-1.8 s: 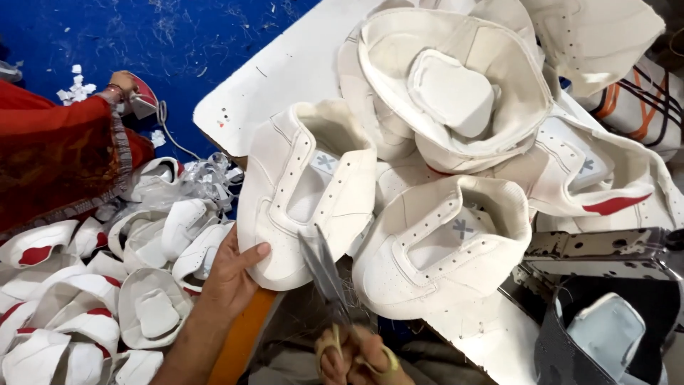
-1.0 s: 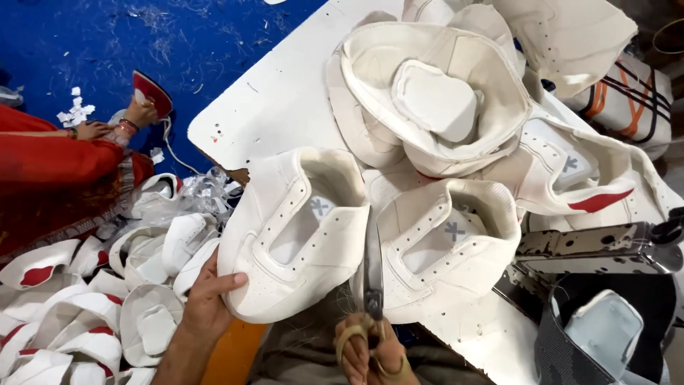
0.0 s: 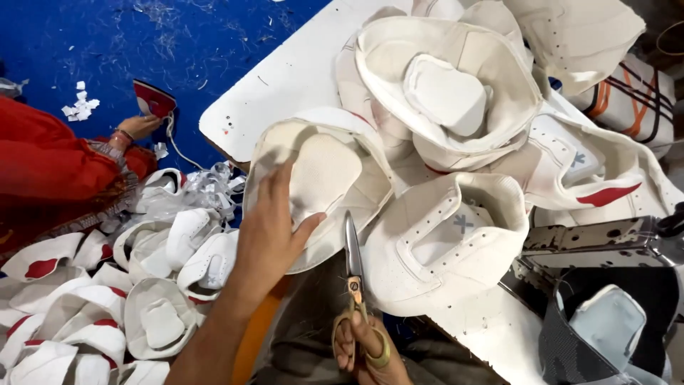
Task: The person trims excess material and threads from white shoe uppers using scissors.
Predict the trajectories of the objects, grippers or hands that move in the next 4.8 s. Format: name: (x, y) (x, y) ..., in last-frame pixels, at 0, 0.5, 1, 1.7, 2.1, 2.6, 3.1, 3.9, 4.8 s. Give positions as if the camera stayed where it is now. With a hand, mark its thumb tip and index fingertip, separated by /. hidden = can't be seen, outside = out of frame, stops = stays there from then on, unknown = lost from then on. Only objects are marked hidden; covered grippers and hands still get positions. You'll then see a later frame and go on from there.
large scissors with brass handles: (355, 287) (356, 286) (375, 297) (442, 338) (464, 353) (427, 329) (428, 324) (423, 316) (407, 317)
white shoe upper with red heel: (317, 187) (319, 188) (314, 201) (210, 286) stops
white shoe upper with red heel: (447, 244) (447, 244) (447, 244) (445, 232) (427, 243) (393, 229) (403, 229) (416, 212) (378, 177)
left hand: (321, 215)/(290, 165) (282, 231)/(275, 204) (264, 232)/(266, 212) (399, 321)/(385, 239) (350, 277)/(368, 244) (318, 242)/(323, 217) (324, 256)/(325, 217) (333, 233)/(343, 206) (391, 271)/(354, 198)
right hand: (356, 312)/(351, 339) (365, 311)/(351, 337) (382, 330)/(365, 346) (413, 376)/(403, 375) (429, 372)/(420, 378) (448, 376)/(403, 348) (451, 366)/(398, 345) (422, 349)/(391, 357) (388, 344)/(381, 350)

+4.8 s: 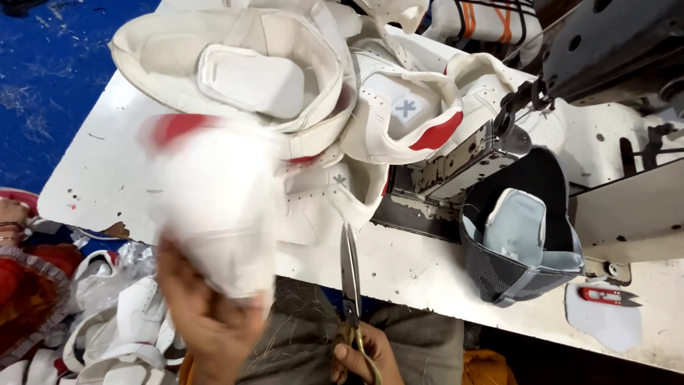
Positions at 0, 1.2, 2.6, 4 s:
large scissors with brass handles: (352, 308) (323, 296) (265, 304) (300, 311)
white shoe upper with red heel: (217, 203) (142, 250) (199, 219) (220, 219)
left hand: (281, 284)/(211, 231) (108, 303)/(103, 261) (158, 257)/(164, 251) (178, 298)/(203, 284)
right hand: (338, 344)/(339, 350) (313, 331)/(321, 350) (288, 313)/(287, 353) (298, 353)/(305, 366)

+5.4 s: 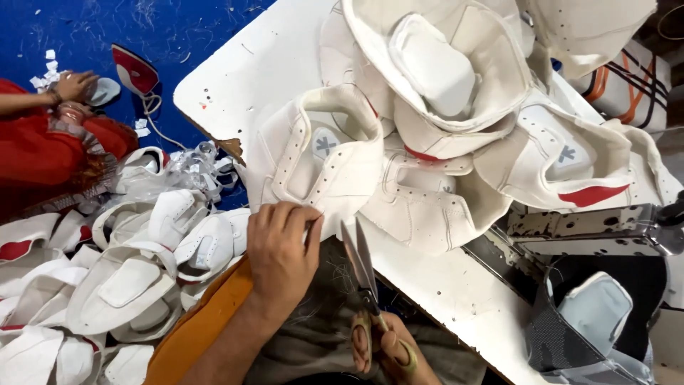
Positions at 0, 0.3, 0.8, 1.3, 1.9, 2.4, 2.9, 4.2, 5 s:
large scissors with brass handles: (368, 298) (360, 290) (353, 296) (347, 289) (339, 276) (338, 281) (336, 279) (356, 281) (353, 273)
white shoe upper with red heel: (315, 160) (326, 159) (337, 159) (324, 167) (309, 166) (312, 179) (312, 179) (312, 179) (307, 186)
left hand: (320, 220)/(314, 215) (318, 224)/(310, 220) (313, 227)/(301, 224) (299, 214)/(292, 190) (298, 207)/(293, 199) (278, 198)/(266, 188) (236, 204)/(233, 205) (282, 242)/(265, 228) (289, 227)/(295, 227)
right hand: (398, 338)/(365, 347) (385, 323)/(367, 335) (393, 321)/(364, 340) (386, 311)/(343, 329) (375, 304)/(347, 323) (371, 311)/(340, 324) (360, 304)/(335, 320) (344, 305)/(346, 327) (341, 302)/(339, 320)

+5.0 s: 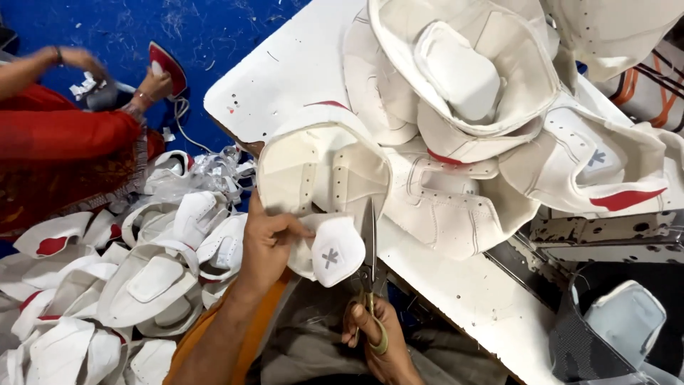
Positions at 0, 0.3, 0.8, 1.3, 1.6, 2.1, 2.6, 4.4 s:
large scissors with brass handles: (368, 276) (372, 278) (377, 271) (406, 315) (438, 334) (452, 325) (403, 298) (406, 308)
white shoe upper with red heel: (323, 187) (313, 194) (71, 289) hidden hidden hidden hidden hidden
white shoe upper with red heel: (457, 203) (457, 203) (457, 203) (457, 203) (452, 205) (403, 243) (269, 147) hidden
left hand: (305, 229)/(311, 229) (305, 220)/(305, 203) (33, 294)/(47, 266) (388, 220)/(387, 186) (424, 253)/(438, 179) (343, 241)/(377, 222) (253, 192)/(262, 175) unknown
right hand: (355, 304)/(353, 323) (355, 299)/(353, 318) (358, 300)/(357, 315) (376, 334)/(378, 338) (399, 349)/(403, 357) (419, 334)/(418, 341) (415, 344)/(388, 339) (364, 328)/(369, 322)

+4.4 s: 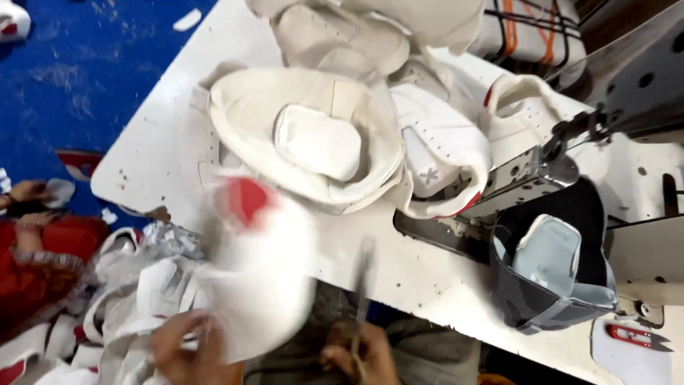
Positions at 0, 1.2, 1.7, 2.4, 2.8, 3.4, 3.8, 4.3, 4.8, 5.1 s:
large scissors with brass handles: (359, 315) (433, 349) (420, 363) (404, 381) (398, 364) (397, 352) (408, 370) outside (419, 372) (415, 377)
white shoe upper with red heel: hidden (404, 260) (396, 253) (399, 265) (398, 266) (396, 274) (392, 276) (409, 294) (394, 252) (390, 254)
right hand: (324, 353)/(329, 344) (426, 382)/(409, 375) unknown

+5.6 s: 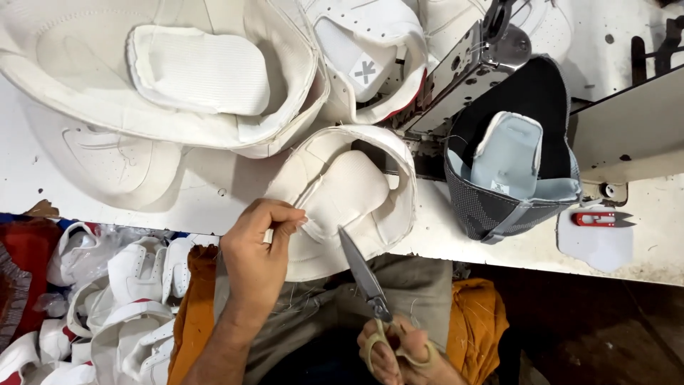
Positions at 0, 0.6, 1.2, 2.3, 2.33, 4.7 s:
large scissors with brass handles: (379, 307) (380, 292) (383, 297) (373, 318) (377, 324) hidden
white shoe upper with red heel: (340, 201) (336, 202) (336, 202) (324, 212) (323, 213) hidden
white shoe upper with red heel: (171, 66) (171, 66) (171, 66) (171, 66) (171, 66) (6, 164)
left hand: (301, 217)/(298, 215) (250, 213)/(247, 203) (226, 214)/(227, 198) (292, 290)/(269, 250) (292, 291)/(268, 254) outside
right hand: (420, 329)/(381, 350) (410, 321)/(383, 338) (427, 319)/(378, 339) (369, 359)/(383, 319) (357, 360)/(386, 314) unknown

